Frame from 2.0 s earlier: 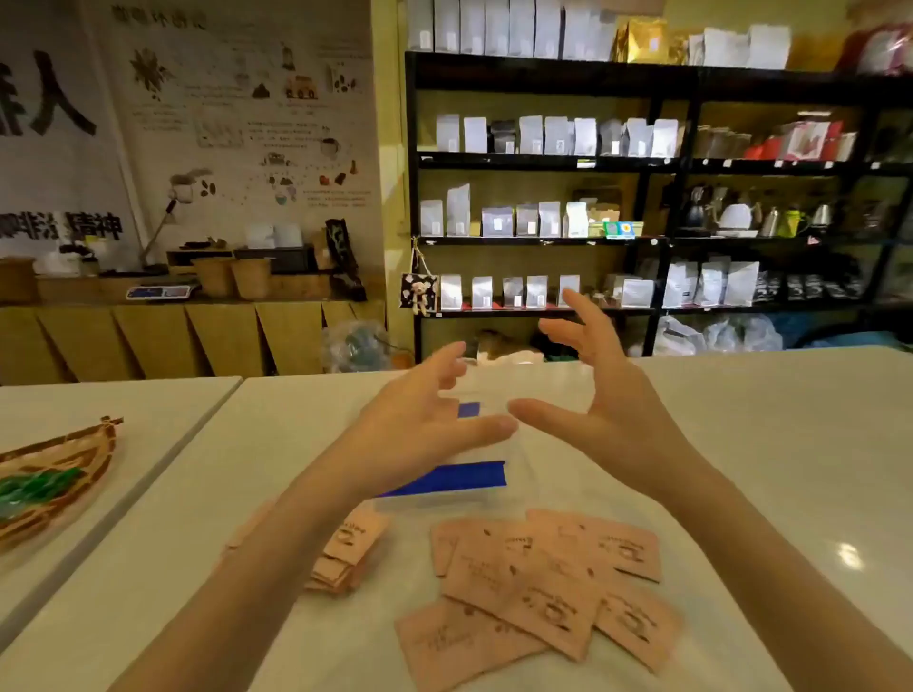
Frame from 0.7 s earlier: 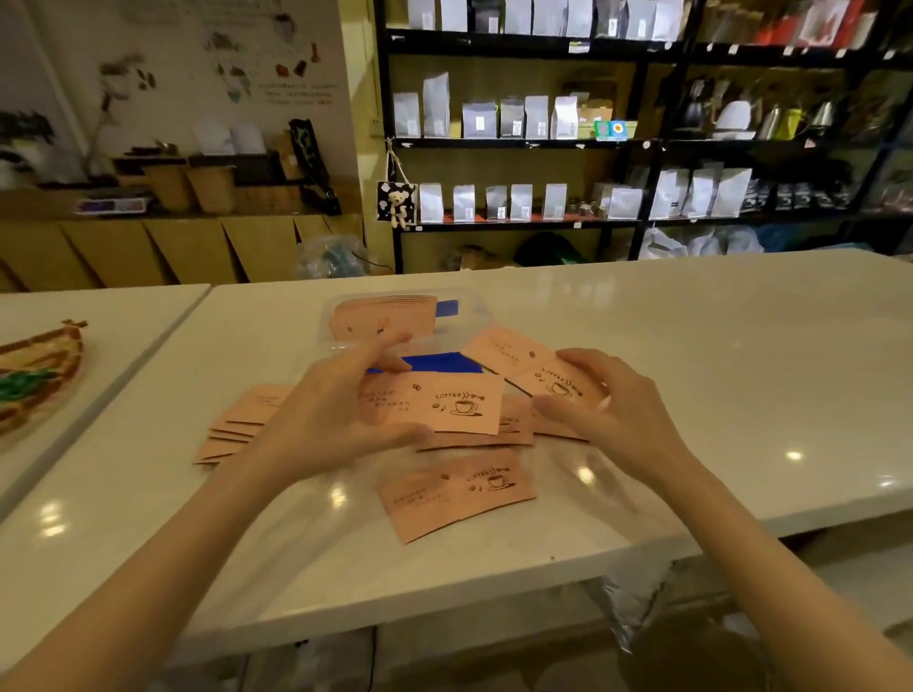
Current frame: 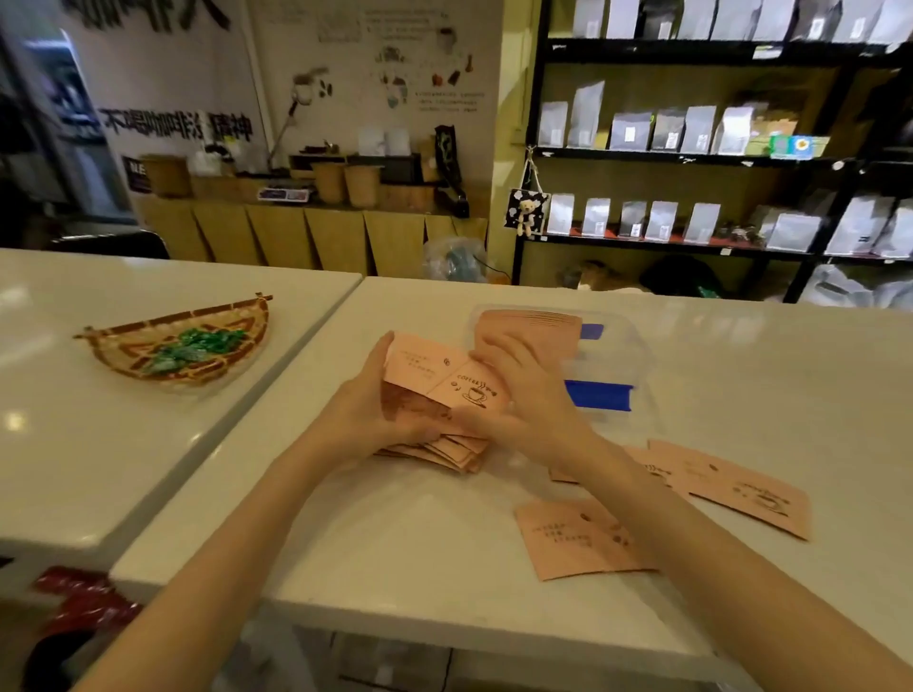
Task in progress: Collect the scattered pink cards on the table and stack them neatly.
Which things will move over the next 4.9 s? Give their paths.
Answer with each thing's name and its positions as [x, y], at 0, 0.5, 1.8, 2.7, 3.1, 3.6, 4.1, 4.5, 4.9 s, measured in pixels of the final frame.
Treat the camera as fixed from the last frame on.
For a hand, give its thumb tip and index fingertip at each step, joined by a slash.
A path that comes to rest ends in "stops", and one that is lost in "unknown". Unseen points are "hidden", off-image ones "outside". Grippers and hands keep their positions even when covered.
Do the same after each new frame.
pink coffee-print card: [445, 377] [464, 417] [464, 417] hidden hidden hidden hidden hidden hidden
pink coffee-print card: [588, 538] [588, 538] [594, 522] [422, 423] hidden hidden hidden hidden hidden
pink coffee-print card: [622, 465] hidden [642, 428] [443, 391] [439, 404] [444, 411] stops
pink coffee-print card: [730, 487] [730, 487] [730, 487] [730, 487] [730, 487] [730, 487] [728, 486] [728, 464] [607, 367]
left hand: [441, 430]/[395, 325] [499, 446]/[486, 375] [586, 557]/[585, 465] [419, 430]/[419, 361] [428, 413]/[413, 349] [709, 493]/[696, 404] [709, 505]/[696, 427] [709, 480]/[702, 405] [584, 381]/[585, 315]
right hand: [449, 408]/[465, 345] [487, 413]/[481, 363] [660, 455]/[668, 409] [458, 406]/[477, 370] [466, 415]/[482, 361] [701, 472]/[705, 420] [759, 519]/[775, 467] [764, 497]/[773, 441] [635, 395]/[649, 342]

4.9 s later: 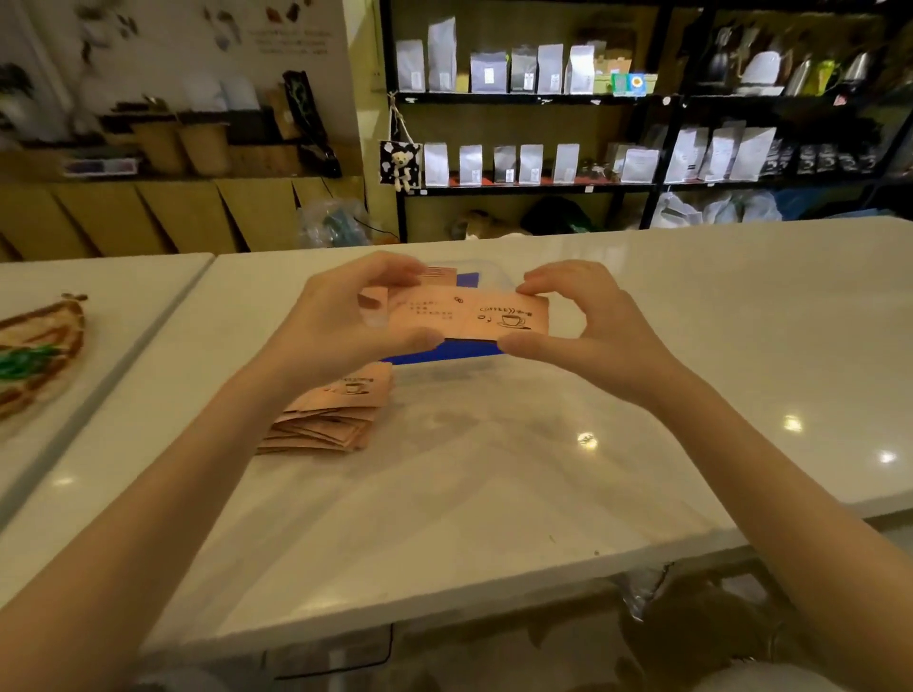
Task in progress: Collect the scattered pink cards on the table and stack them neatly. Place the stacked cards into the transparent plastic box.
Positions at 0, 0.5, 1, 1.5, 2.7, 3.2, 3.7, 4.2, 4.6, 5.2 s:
pink coffee-print card: [468, 314] [293, 365] [294, 382] [300, 385] [288, 418] [307, 410] [334, 427] [338, 430] [357, 404] [366, 407]
stack of pink cards: [325, 414] [325, 414] [325, 414] [306, 411] [306, 415] [328, 404] [348, 409] [351, 409] [368, 392] [375, 388]
left hand: [448, 333]/[439, 265] [277, 386]/[271, 346] [267, 396]/[275, 364] [264, 371]/[271, 374] [237, 444]/[250, 377] [272, 429]/[280, 331] [290, 449]/[300, 364] [316, 460]/[291, 345] [339, 427]/[323, 355] [359, 421]/[318, 337]
right hand: [498, 336]/[507, 282] [324, 388]/[338, 334] [336, 381]/[337, 348] [357, 352]/[373, 378] [327, 444]/[321, 377] [354, 436]/[343, 363] [374, 458]/[370, 374] [368, 460]/[381, 352] [373, 423]/[396, 357] [377, 434]/[394, 351]

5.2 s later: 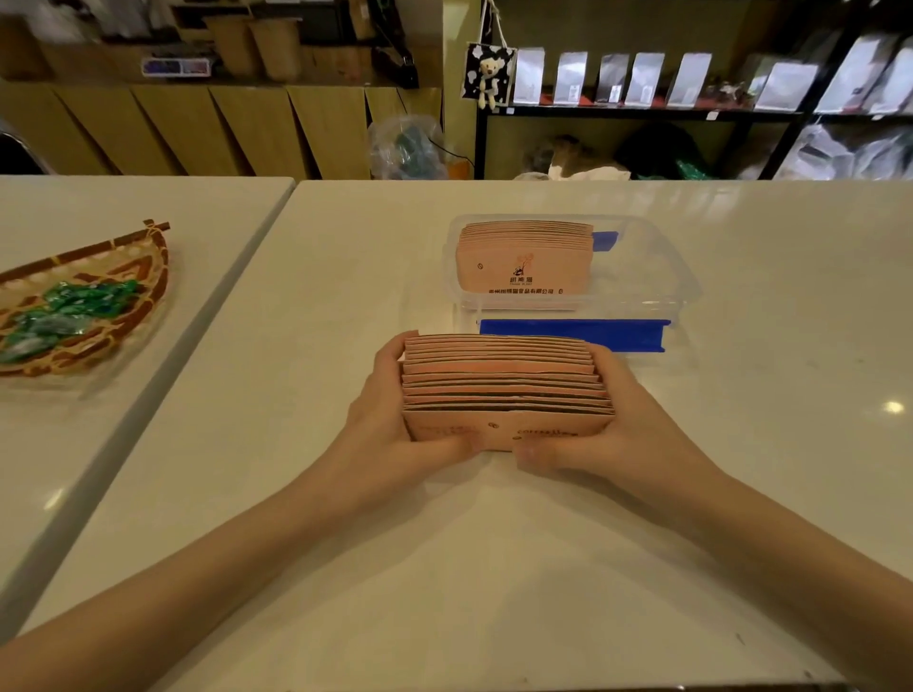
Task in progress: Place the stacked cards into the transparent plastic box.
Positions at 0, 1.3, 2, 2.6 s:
pink coffee-print card: [506, 429] [550, 321] [536, 290] [532, 295]
stack of pink cards: [505, 391] [551, 299] [535, 276] [531, 275]
left hand: [497, 447]/[443, 322] [490, 330]/[517, 252] [506, 294]/[506, 253] [502, 289]/[502, 242]
right hand: [511, 457]/[531, 345] [610, 341]/[609, 260] [576, 279]/[560, 242] [584, 283]/[571, 236]

